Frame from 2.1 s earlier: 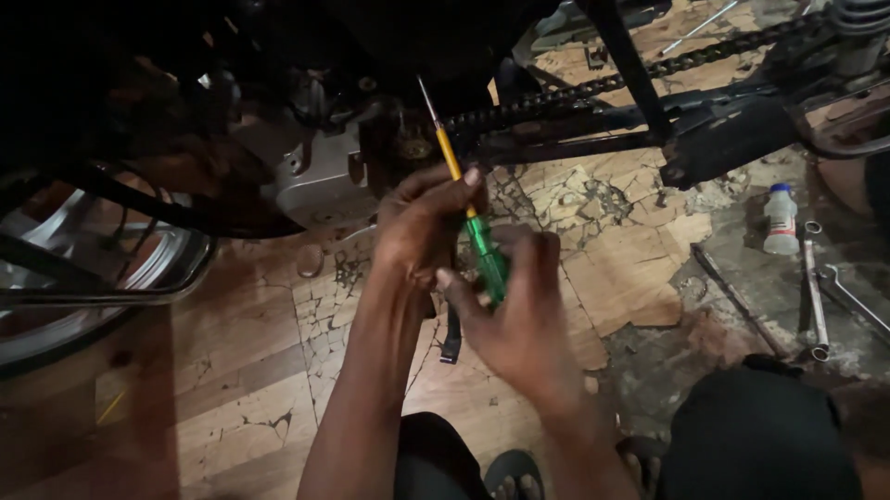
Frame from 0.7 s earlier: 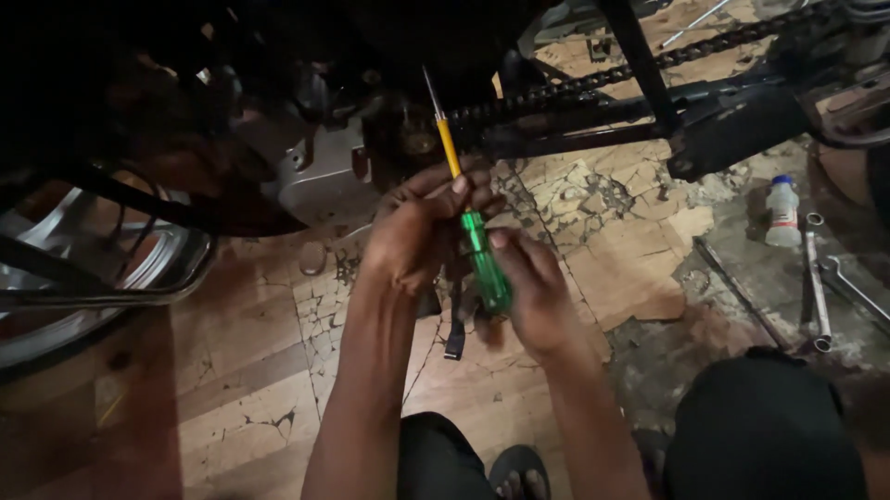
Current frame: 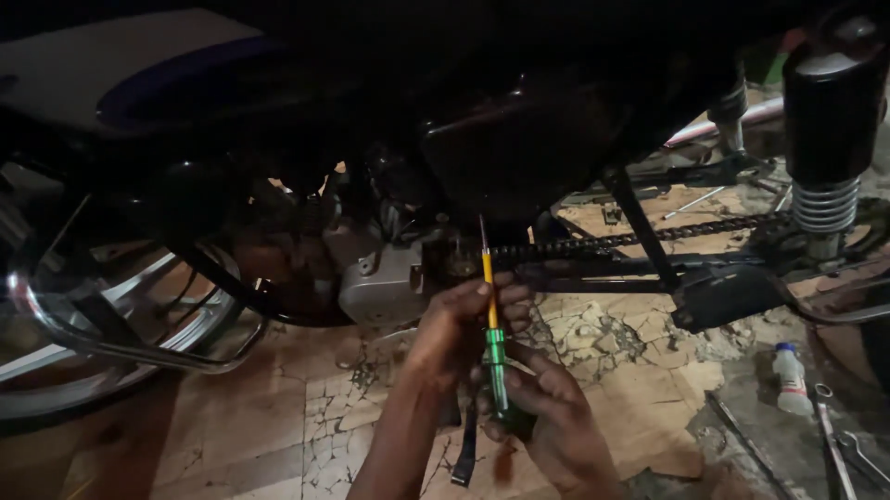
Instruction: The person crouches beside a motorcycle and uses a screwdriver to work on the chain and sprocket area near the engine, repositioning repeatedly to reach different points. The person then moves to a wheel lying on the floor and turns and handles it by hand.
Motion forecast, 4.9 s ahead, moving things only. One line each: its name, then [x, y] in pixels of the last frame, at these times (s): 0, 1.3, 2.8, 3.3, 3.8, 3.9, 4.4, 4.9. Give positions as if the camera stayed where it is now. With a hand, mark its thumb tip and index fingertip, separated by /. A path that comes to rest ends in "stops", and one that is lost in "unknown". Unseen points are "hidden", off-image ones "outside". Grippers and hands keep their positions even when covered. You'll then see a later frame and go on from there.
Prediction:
screwdriver with green handle and yellow shaft: [494, 321] [513, 319] [503, 303] [511, 319] [503, 303] [508, 311] [490, 324] [493, 304]
left hand: [488, 284]/[508, 278] [506, 294]/[511, 289] [495, 261]/[515, 267] [502, 280]/[512, 284] [497, 275]/[506, 279] [493, 268]/[501, 271] [484, 299]/[501, 328] [486, 265]/[498, 292]
right hand: [508, 372]/[491, 344] [523, 350]/[526, 346] [527, 348]/[526, 368] [526, 327]/[505, 353] [526, 323]/[502, 345] [528, 331]/[502, 346] [528, 313]/[508, 307] unknown

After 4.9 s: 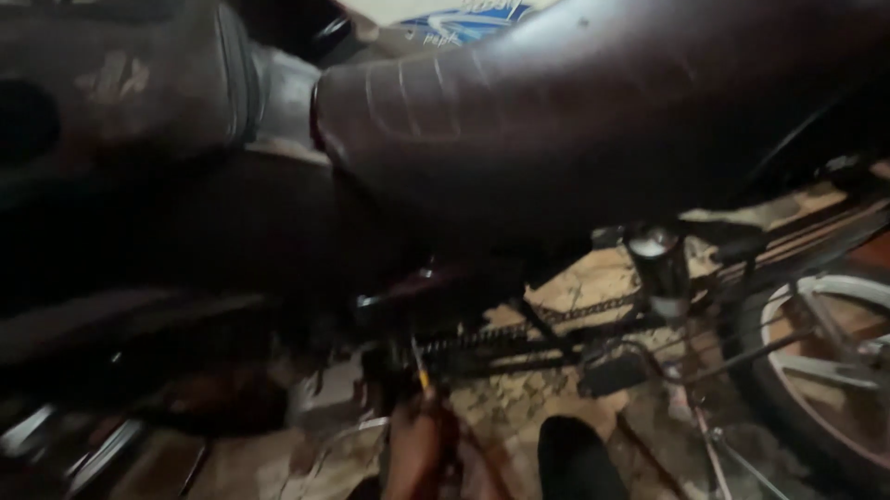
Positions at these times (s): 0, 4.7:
screwdriver with green handle and yellow shaft: [438, 419] outside
left hand: [429, 387]/[441, 404] outside

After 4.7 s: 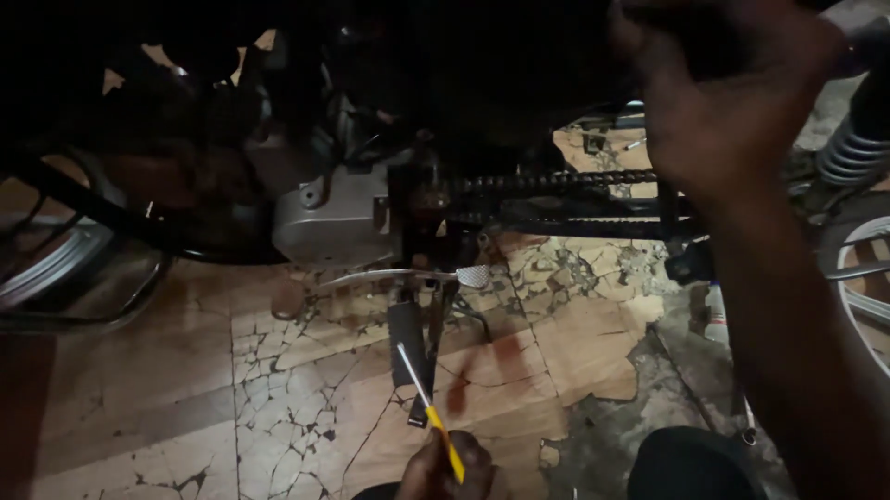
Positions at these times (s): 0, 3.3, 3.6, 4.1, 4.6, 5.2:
screwdriver with green handle and yellow shaft: [458, 469] [456, 484] [589, 228] [691, 132] [663, 135] [665, 148]
left hand: [428, 438]/[463, 461] [427, 424]/[468, 464] [558, 149]/[626, 169] [657, 42]/[723, 53] [637, 58]/[694, 88] [630, 66]/[699, 84]

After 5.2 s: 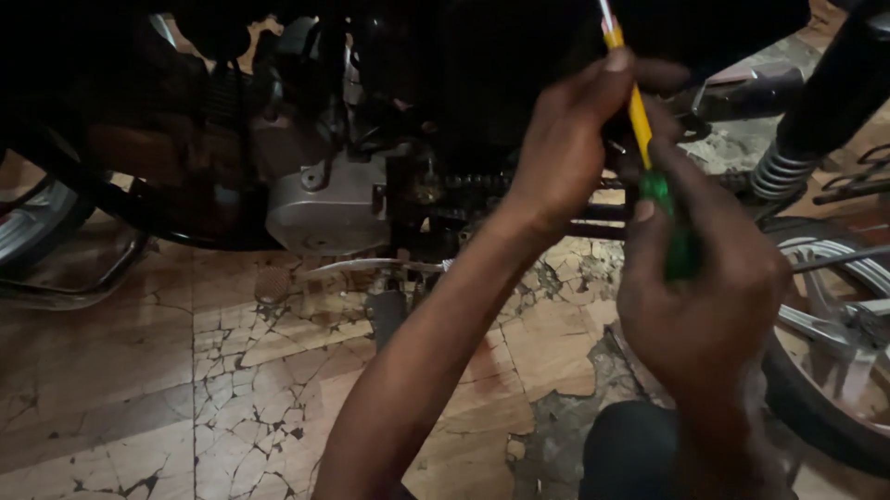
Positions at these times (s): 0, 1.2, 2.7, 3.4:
screwdriver with green handle and yellow shaft: [641, 128] [655, 92] [684, 86] [699, 74]
left hand: [610, 59]/[664, 81] [625, 69]/[658, 35] [642, 56]/[660, 29] [658, 40]/[667, 63]
right hand: [653, 201]/[662, 141] [764, 203]/[743, 225] [813, 210]/[828, 205] [834, 254]/[844, 252]

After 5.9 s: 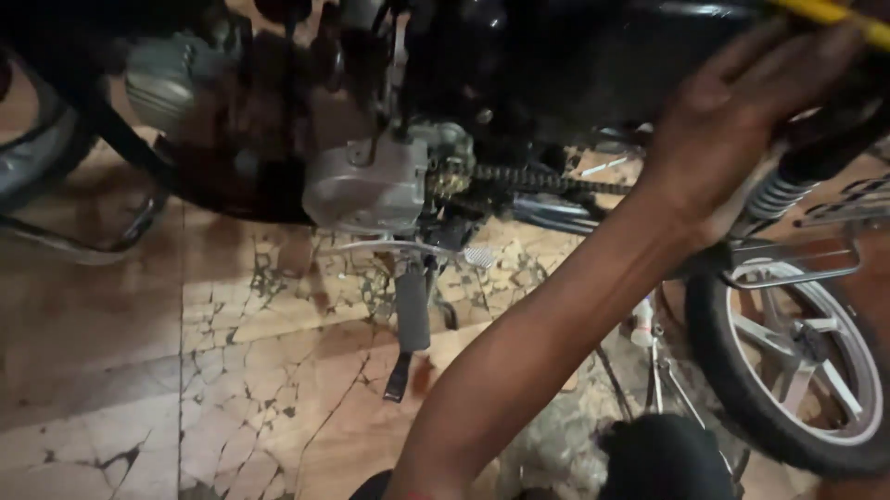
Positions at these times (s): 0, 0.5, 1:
screwdriver with green handle and yellow shaft: [832, 12] [817, 70] [844, 135]
left hand: [800, 74]/[797, 27] [788, 34]/[836, 25] [843, 93]/[870, 78]

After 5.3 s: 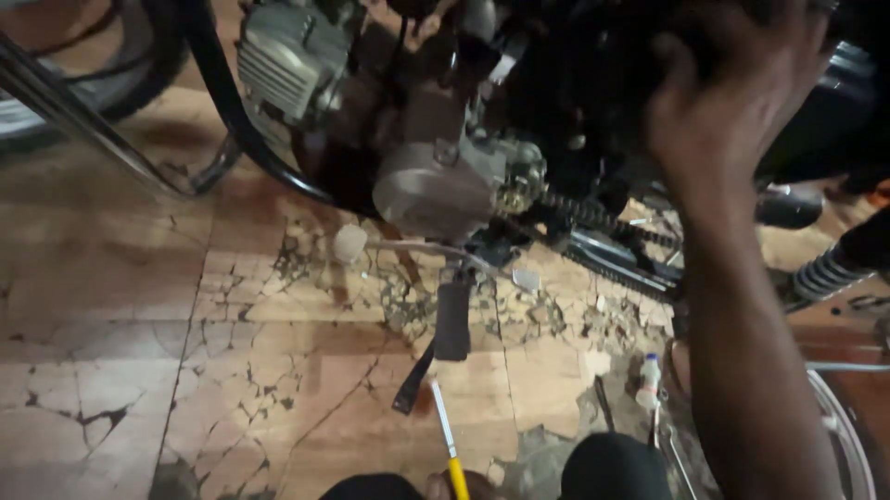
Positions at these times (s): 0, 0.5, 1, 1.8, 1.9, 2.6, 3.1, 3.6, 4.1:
screwdriver with green handle and yellow shaft: hidden hidden [472, 437] [779, 186] [782, 189] [757, 194] [785, 173] [811, 176] [806, 187]
right hand: [682, 59]/[729, 10] [690, 33]/outside [734, 48]/outside [812, 258]/[852, 210] [807, 260]/[850, 213] [772, 271]/[836, 206] [864, 276]/[880, 254] [846, 346]/outside [782, 340]/[794, 359]

